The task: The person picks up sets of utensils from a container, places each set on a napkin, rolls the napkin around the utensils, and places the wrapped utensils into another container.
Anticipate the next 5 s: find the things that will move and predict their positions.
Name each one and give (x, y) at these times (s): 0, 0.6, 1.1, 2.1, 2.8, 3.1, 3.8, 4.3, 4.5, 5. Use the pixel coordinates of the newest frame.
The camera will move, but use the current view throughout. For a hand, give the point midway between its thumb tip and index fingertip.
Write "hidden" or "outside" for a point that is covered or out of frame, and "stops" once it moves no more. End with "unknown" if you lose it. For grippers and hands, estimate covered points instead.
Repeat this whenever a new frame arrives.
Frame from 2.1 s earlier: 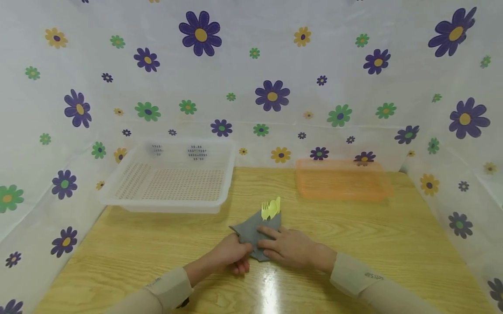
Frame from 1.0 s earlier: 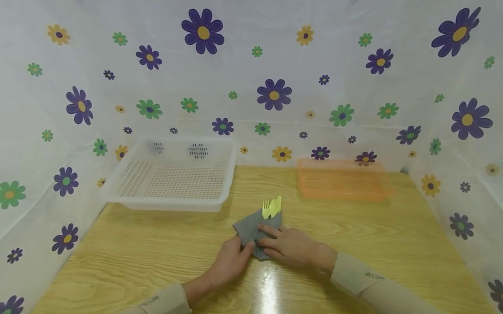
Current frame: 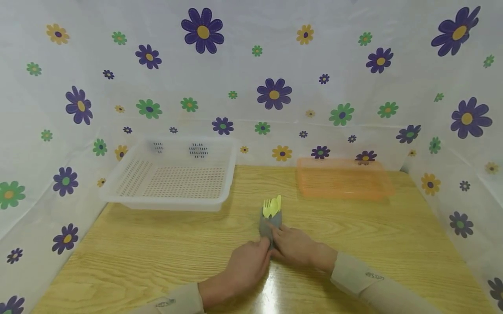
left hand: (260, 247) (264, 248) (267, 248) (269, 247) (271, 243) (268, 243) (265, 241) stops
right hand: (259, 232) (264, 240) (265, 237) (265, 238) (288, 247) (285, 247) (283, 247) (282, 241) (274, 232) (275, 238)

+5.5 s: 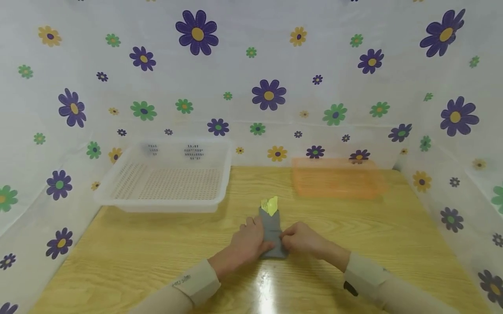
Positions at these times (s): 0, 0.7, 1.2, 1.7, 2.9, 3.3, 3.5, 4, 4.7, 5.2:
gray napkin bundle with yellow utensils: (271, 229) (271, 229) (273, 229) (272, 228) (269, 209) (276, 206) (275, 206) (275, 208) (279, 210) (279, 208)
left hand: (258, 232) (259, 240) (260, 237) (262, 237) (263, 218) (270, 217) (270, 216) stops
right hand: (272, 237) (271, 240) (273, 239) (271, 240) (268, 217) (270, 214) stops

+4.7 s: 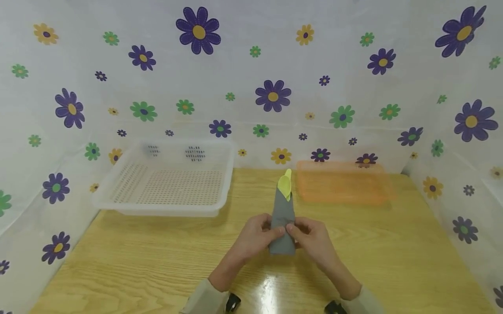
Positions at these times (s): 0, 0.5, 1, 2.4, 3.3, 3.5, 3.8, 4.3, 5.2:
left hand: (274, 223) (273, 219) (273, 216) (269, 217) (268, 211) stops

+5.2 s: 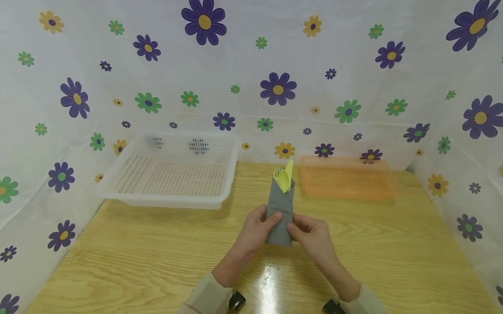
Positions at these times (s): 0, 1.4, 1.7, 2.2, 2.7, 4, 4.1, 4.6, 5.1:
gray napkin bundle with yellow utensils: (281, 206) (278, 205) (278, 205) (277, 204) (267, 197) (212, 156) (212, 157) (213, 169) (215, 177)
left hand: (271, 207) (270, 207) (270, 205) (268, 205) (258, 198) (206, 160) (205, 160) (204, 171) (204, 180)
right hand: (277, 216) (276, 216) (275, 216) (274, 217) (264, 212) (222, 192) (220, 192) stops

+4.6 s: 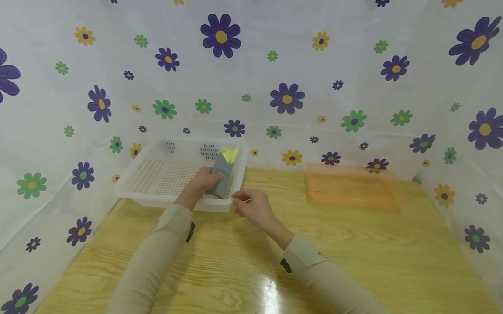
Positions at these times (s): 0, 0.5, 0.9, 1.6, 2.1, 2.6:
gray napkin bundle with yellow utensils: (222, 173) (224, 180) (226, 180) (226, 184) (226, 184) hidden
left hand: (214, 175) (214, 183) (215, 185) (214, 188) (211, 187) unknown

